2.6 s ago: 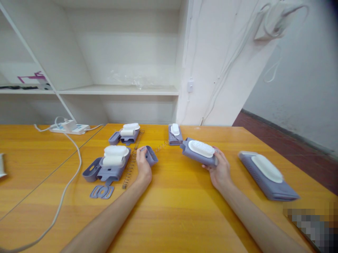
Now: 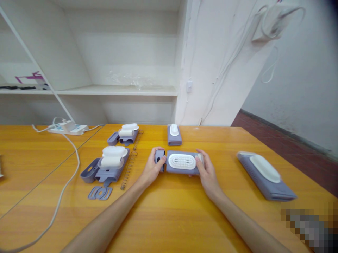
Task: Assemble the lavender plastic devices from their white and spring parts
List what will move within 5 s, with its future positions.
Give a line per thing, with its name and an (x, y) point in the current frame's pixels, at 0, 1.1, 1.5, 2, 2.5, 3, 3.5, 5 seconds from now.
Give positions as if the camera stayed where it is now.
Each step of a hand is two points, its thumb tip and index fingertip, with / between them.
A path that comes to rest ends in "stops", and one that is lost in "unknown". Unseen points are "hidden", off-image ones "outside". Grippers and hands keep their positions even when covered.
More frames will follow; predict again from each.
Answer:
lavender device with white brush: (183, 163) (179, 165) (179, 166) (183, 179) (185, 178) (194, 162) (207, 145) (227, 134)
lavender end cap: (160, 160) (163, 166) (164, 168) hidden hidden hidden hidden hidden
left hand: (165, 156)/(164, 151) (163, 154)/(168, 153) (163, 153)/(168, 155) (167, 157)/(171, 158) (170, 161)/(173, 160) (170, 161)/(173, 161) (172, 161)/(173, 162) (178, 176)/(177, 176)
right hand: (198, 158)/(197, 151) (193, 156)/(193, 151) (195, 161)/(193, 153) (185, 170)/(185, 161) (175, 184)/(181, 165) (194, 177)/(191, 161) (198, 153)/(203, 149) (196, 147)/(197, 144)

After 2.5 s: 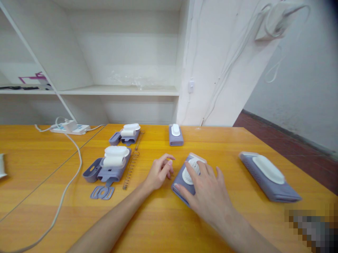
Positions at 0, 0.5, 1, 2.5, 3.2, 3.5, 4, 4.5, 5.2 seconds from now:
lavender device with white brush: (189, 179) (197, 162) (210, 145) (230, 135) stops
white oval brush: (116, 151) (116, 151) (116, 151) (116, 151) (116, 151) (116, 151) (120, 151) (128, 148) (168, 159)
left hand: (172, 161)/(175, 160) (173, 161)/(175, 161) (174, 161)/(175, 162) (181, 176)/(179, 176) (168, 159)/(166, 156) (147, 147)/(140, 143) (133, 149)/(122, 144) (136, 148)/(128, 145) (177, 160)/(168, 153)
right hand: (178, 184)/(184, 165) (196, 177)/(193, 161) (200, 153)/(205, 149) (198, 147)/(199, 144) (189, 164)/(191, 169) stops

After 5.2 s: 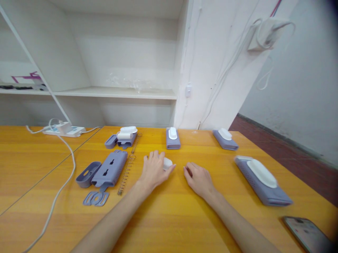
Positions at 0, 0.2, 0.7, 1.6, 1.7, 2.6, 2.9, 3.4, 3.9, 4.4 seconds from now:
lavender slotted housing: (110, 169) (110, 169) (112, 170) (162, 171) (173, 170) (187, 167) (186, 167) (184, 166) (184, 166) (180, 163)
white oval brush: (165, 163) (163, 163) (163, 163) (163, 163) (163, 163) (166, 163) (166, 163) (167, 164) (159, 158) (158, 156)
left hand: (174, 165)/(165, 156) (152, 151)/(146, 147) (125, 158)/(122, 153) (166, 153)/(155, 154) (173, 156)/(161, 158) (166, 165)/(162, 162) (166, 166)/(163, 162) (170, 170)/(170, 162) (164, 164)/(162, 156) (164, 164)/(160, 161)
right hand: (187, 168)/(188, 172) (187, 168)/(188, 173) (187, 168)/(188, 173) (180, 184)/(185, 161) (175, 184)/(184, 158) (191, 166)/(193, 159) (192, 165)/(194, 160) (190, 165)/(192, 163) (192, 165)/(192, 161) (183, 174)/(181, 165)

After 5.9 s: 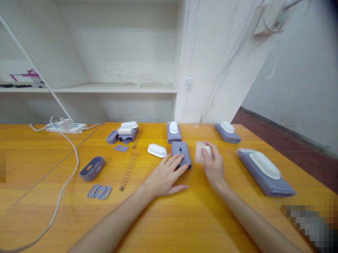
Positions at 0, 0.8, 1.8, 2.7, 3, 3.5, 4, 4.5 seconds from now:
lavender slotted housing: (181, 155) (175, 155) (172, 161) stops
white roller: (205, 152) hidden (195, 160) (191, 161) (188, 161) (187, 161) (187, 163) (185, 160)
left hand: (188, 189)/(189, 167) (170, 167)/(174, 162) (178, 170)/(170, 162) (178, 173)/(172, 159) (177, 173)/(172, 157) (178, 174)/(174, 156) (178, 174)/(174, 155) (176, 170)/(172, 153)
right hand: (204, 149)/(203, 144) (202, 151)/(207, 148) (190, 158)/(190, 152) (188, 158)/(190, 152) (187, 158)/(189, 153) (185, 158)/(187, 155) (187, 157)/(185, 153) (178, 172)/(184, 149)

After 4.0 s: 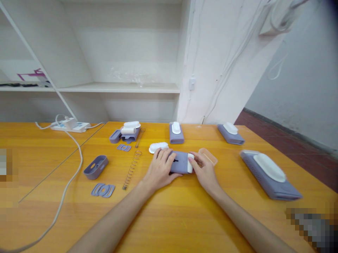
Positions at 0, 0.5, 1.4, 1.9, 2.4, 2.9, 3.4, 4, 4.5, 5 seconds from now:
lavender slotted housing: (175, 162) (174, 160) (174, 161) (172, 159) (168, 152) (168, 153) (177, 164) (178, 166) (179, 169) (179, 168)
white roller: (190, 163) (189, 160) (189, 162) (185, 156) (178, 146) (178, 147) (190, 164) (193, 165) (193, 166) (192, 163)
clear plastic cover: (208, 157) (208, 157) (208, 157) (208, 157) (203, 155) (188, 167) (195, 166) (196, 167) (195, 169) (194, 166)
left hand: (181, 174)/(177, 155) (179, 170)/(175, 153) (180, 172)/(176, 152) (179, 169)/(174, 149) (175, 160)/(164, 144) (175, 161)/(165, 144) (183, 177)/(178, 154) (183, 179)/(179, 157) (184, 183)/(181, 160) (186, 184)/(182, 160)
right hand: (190, 157)/(188, 153) (181, 172)/(187, 150) (183, 171)/(187, 149) (187, 168)/(185, 154) (203, 160)/(208, 148) (190, 168)/(195, 147) (196, 156)/(198, 149) (200, 155)/(193, 152) (189, 163)/(194, 149) (189, 160)/(191, 150)

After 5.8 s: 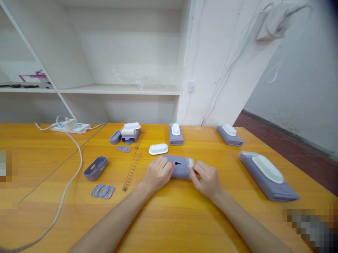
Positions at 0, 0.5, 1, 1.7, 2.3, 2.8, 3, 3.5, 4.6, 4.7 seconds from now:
white oval brush: (158, 149) (158, 149) (159, 149) (161, 147) (177, 158) stops
left hand: (173, 164)/(169, 171) (171, 163)/(168, 165) (154, 150)/(157, 146) (159, 150)/(157, 148) (170, 161)/(171, 155) stops
right hand: (190, 169)/(193, 177) (183, 176)/(181, 164) (185, 173)/(182, 161) (186, 171)/(183, 161) (183, 170)/(185, 154) stops

